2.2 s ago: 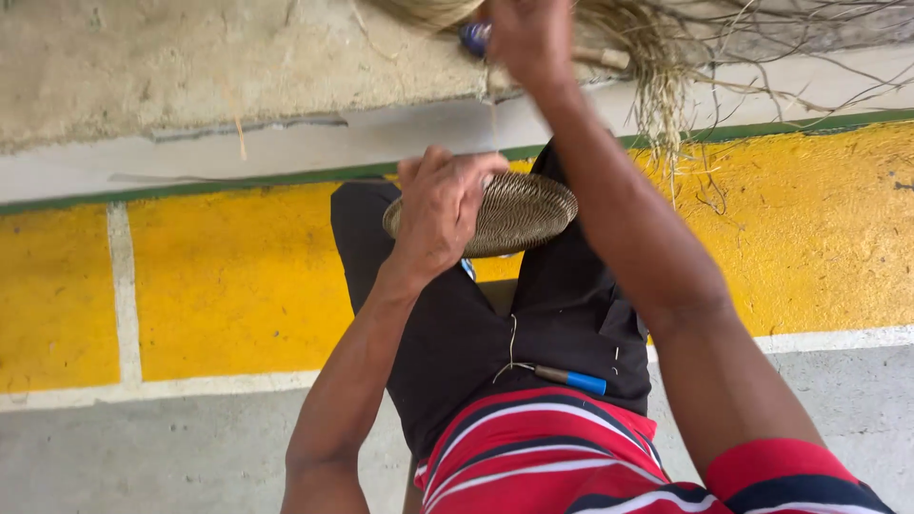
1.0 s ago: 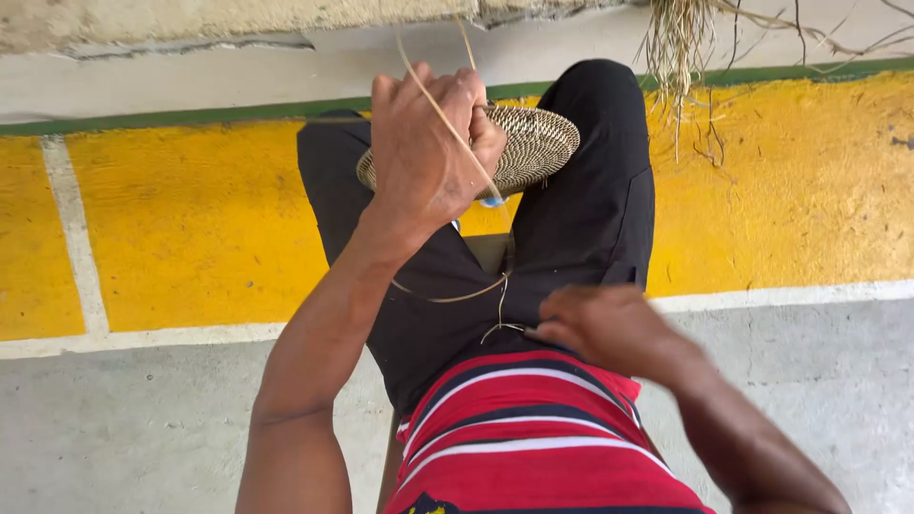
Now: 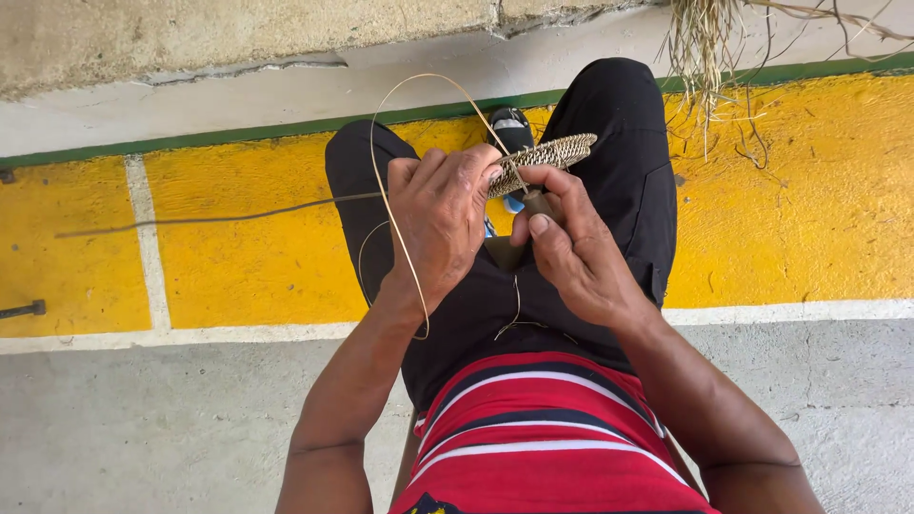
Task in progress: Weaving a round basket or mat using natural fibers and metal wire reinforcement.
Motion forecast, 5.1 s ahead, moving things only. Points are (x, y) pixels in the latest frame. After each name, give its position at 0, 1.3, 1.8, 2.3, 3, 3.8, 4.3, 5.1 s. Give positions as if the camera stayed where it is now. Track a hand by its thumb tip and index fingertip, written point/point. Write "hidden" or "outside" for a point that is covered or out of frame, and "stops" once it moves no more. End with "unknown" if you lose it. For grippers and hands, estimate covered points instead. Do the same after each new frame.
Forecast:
round woven basket: (511, 168) (509, 165) (506, 158) (508, 161) (499, 147) (504, 157) (497, 146) (499, 151)
blue-handled awl: (538, 208) (532, 215) (524, 211) (517, 211) (503, 214) (495, 213) (487, 208) (472, 208)
pale weaving fiber strand: (374, 136) (367, 168) (366, 168) (377, 172) (367, 183) (385, 186) (379, 197) (391, 195)
left hand: (498, 169)/(495, 149) (493, 185)/(482, 170) (488, 194)/(479, 173) (482, 198)/(487, 164) (465, 194)/(478, 153) (475, 194)/(481, 158) (478, 187)/(465, 152) (477, 190)/(473, 151)
right hand: (537, 221)/(528, 172) (532, 225)/(511, 184) (528, 226)/(506, 187) (526, 222)/(502, 189) (516, 223)/(496, 179) (507, 221)/(490, 182) (508, 217)/(489, 176) (498, 213)/(481, 175)

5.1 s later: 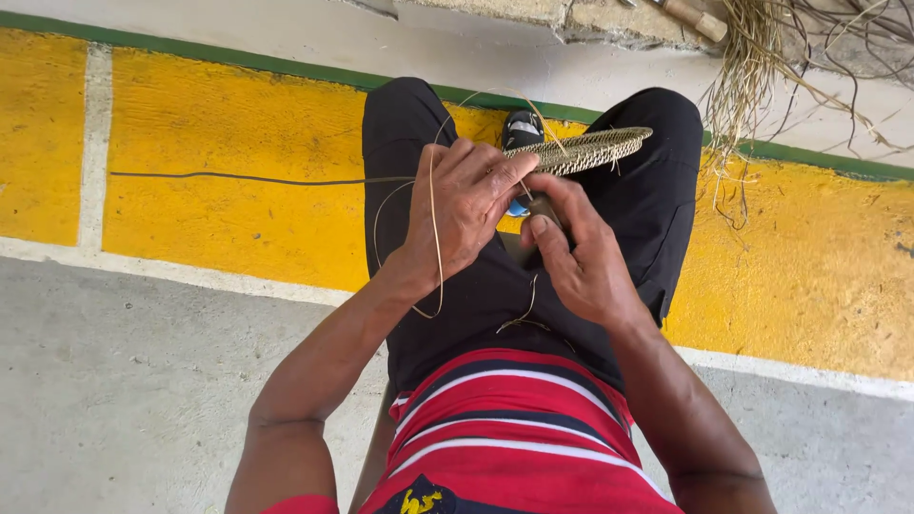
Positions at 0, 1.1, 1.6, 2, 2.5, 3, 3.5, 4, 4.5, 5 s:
round woven basket: (557, 157) (549, 156) (546, 147) (552, 150) (550, 147) (554, 196) (540, 197) (540, 232) (532, 234) (512, 223)
blue-handled awl: (543, 210) (537, 208) (528, 208) (525, 194) (574, 324) (570, 359) stops
pale weaving fiber strand: (431, 171) (434, 178) (431, 171) (449, 176) (438, 176) (468, 119) (466, 97) (451, 167) (443, 226) (435, 246)
left hand: (519, 190)/(533, 150) (515, 184)/(516, 150) (507, 180)/(512, 142) (508, 181)/(519, 144) (513, 173)/(521, 136) (529, 202)/(547, 156) (532, 157)/(523, 147) (531, 237)/(497, 217) (521, 252)/(493, 223) (519, 259)/(486, 238)
right hand: (539, 219)/(531, 177) (537, 217)/(524, 176) (531, 215)/(518, 175) (523, 206)/(517, 174) (566, 332)/(561, 293) (629, 194)/(653, 162) (593, 188)/(593, 160) (578, 257)/(573, 241) (569, 270)/(558, 255) (574, 265)/(562, 253)

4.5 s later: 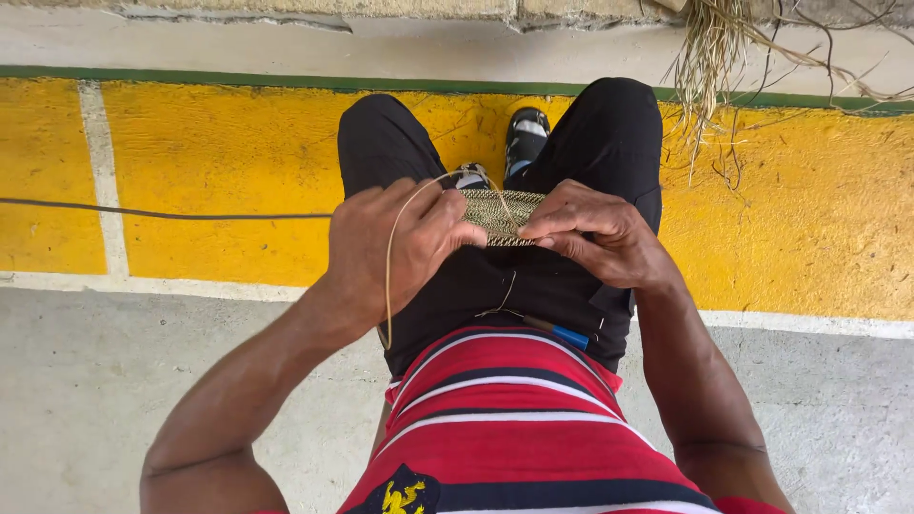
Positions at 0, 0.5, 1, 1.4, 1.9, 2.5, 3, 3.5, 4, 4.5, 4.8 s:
round woven basket: (494, 217) (472, 208) (514, 186) (507, 172) (514, 175) (515, 173) (519, 175) (508, 169) stops
pale weaving fiber strand: (397, 221) (391, 243) (411, 172) (510, 72) (615, 58) (561, 245) (761, 172) (549, 59) (637, 137) (636, 149) (647, 160)
left hand: (483, 238)/(450, 211) (481, 246)/(442, 229) (487, 179)/(501, 156) (511, 140)/(509, 133) (518, 127)/(545, 110) (532, 119)/(540, 103) (543, 97)/(534, 102) (534, 95)/(539, 90) (521, 102)/(543, 91) (520, 106)/(547, 87) (520, 110)/(551, 87)
right hand: (540, 249)/(524, 236) (544, 243)/(528, 233) (546, 175)/(542, 150) (521, 83)/(525, 83) outside (582, 127)/(570, 131) (864, 228)/(855, 203) (835, 175)/(858, 161) (584, 126)/(601, 121) (573, 114)/(583, 118) (573, 112)/(585, 118)

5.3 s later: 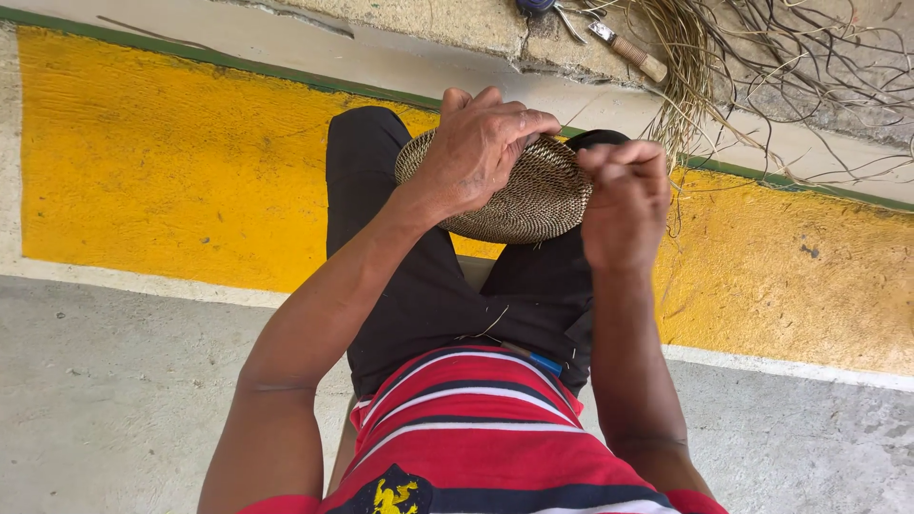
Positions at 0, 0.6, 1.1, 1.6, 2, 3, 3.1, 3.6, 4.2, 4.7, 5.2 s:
round woven basket: (511, 190) (498, 180) (500, 174) (500, 185) (502, 195) (507, 208) (504, 212) (504, 214) (519, 212) (507, 209) (523, 205)
pale weaving fiber strand: (583, 109) (576, 70) (497, 309) (572, 89) (608, 166) (590, 183) (500, 277) (526, 142) (512, 129) (541, 175) (552, 121)
left hand: (527, 142)/(554, 127) (531, 104)/(551, 104) (527, 98)/(544, 100) (525, 116)/(543, 115) (518, 139)/(549, 124) (512, 175)/(541, 157) (505, 189)/(540, 171) (487, 198)/(534, 177) (504, 205)/(543, 185) (503, 185)/(533, 167) (508, 186)/(538, 170)
right hand: (603, 168)/(617, 157) (738, 181)/(729, 174) (506, 374)/(501, 369) (586, 192)/(598, 188) (555, 150)/(564, 145) (540, 181)/(549, 169) (551, 182)/(550, 170) (553, 99)/(540, 102) (552, 44)/(556, 66) (545, 151)/(550, 156) (559, 154)/(548, 172)

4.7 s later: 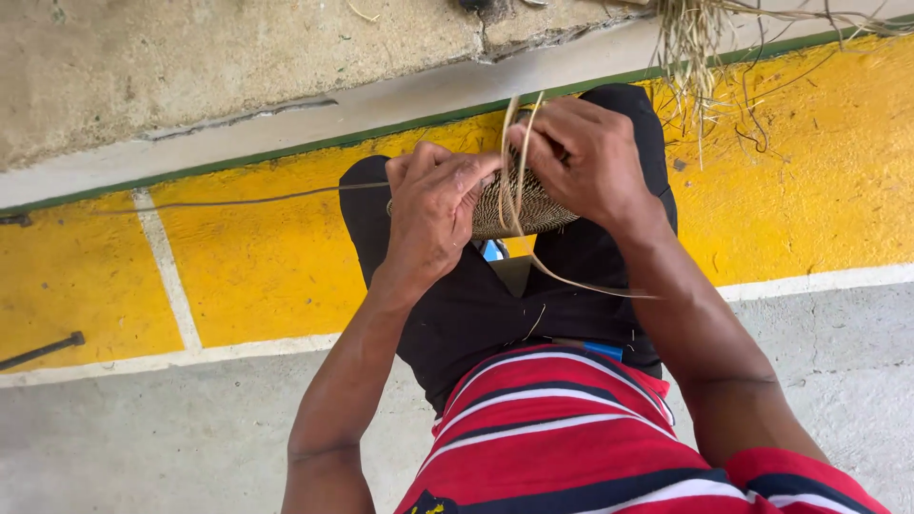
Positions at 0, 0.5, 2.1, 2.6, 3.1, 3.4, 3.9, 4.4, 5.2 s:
round woven basket: (494, 206) (507, 198) (509, 188) (498, 210) (495, 195) (498, 199) (494, 200) (488, 202) (498, 195)
pale weaving fiber strand: (523, 157) (512, 100) hidden (512, 305) (436, 102) (635, 90) (601, 173) (539, 269) (493, 92)
left hand: (486, 183)/(504, 157) (488, 184)/(508, 159) (493, 147)/(488, 137) (496, 162)/(506, 149) (480, 142)/(489, 134) (484, 171)/(490, 158) (475, 180)/(498, 144) (486, 191)/(500, 163) (488, 176)/(502, 159)

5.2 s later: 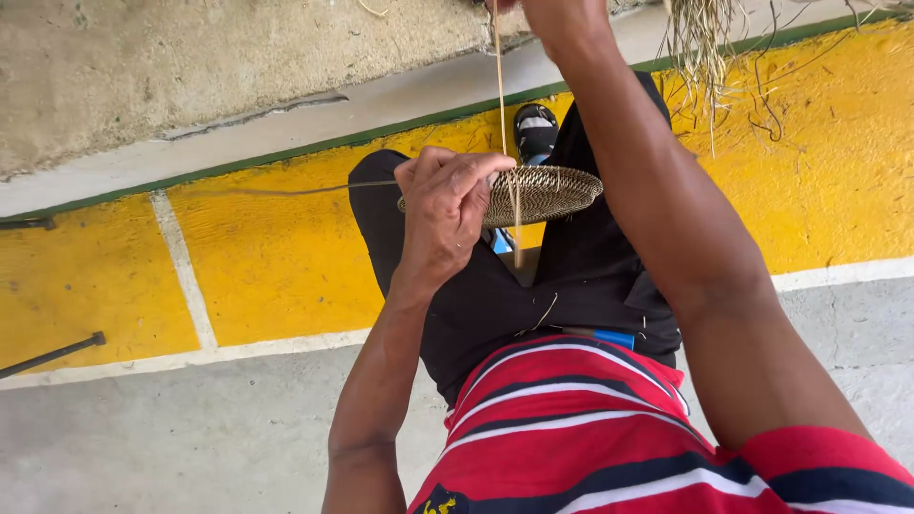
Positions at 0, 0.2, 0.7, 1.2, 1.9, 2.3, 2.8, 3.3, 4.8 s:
round woven basket: (508, 196) (501, 199) (507, 201) (503, 203) (493, 203) (496, 203) (493, 204) (503, 217) (511, 209)
pale weaving fiber strand: (501, 93) (497, 97) (462, 141) (525, 148) (668, 165) (422, 115) (610, 108) (567, 273) (500, 162)
left hand: (498, 177)/(511, 159) (494, 175)/(506, 158) (495, 181)/(511, 166) (498, 168)/(509, 151) (479, 151)/(499, 152) (484, 168)/(489, 154) (487, 172)/(484, 156) (498, 209)/(493, 194) (498, 205)/(508, 185)
right hand: outside/(495, 11) (496, 93)/(475, 84) outside unknown

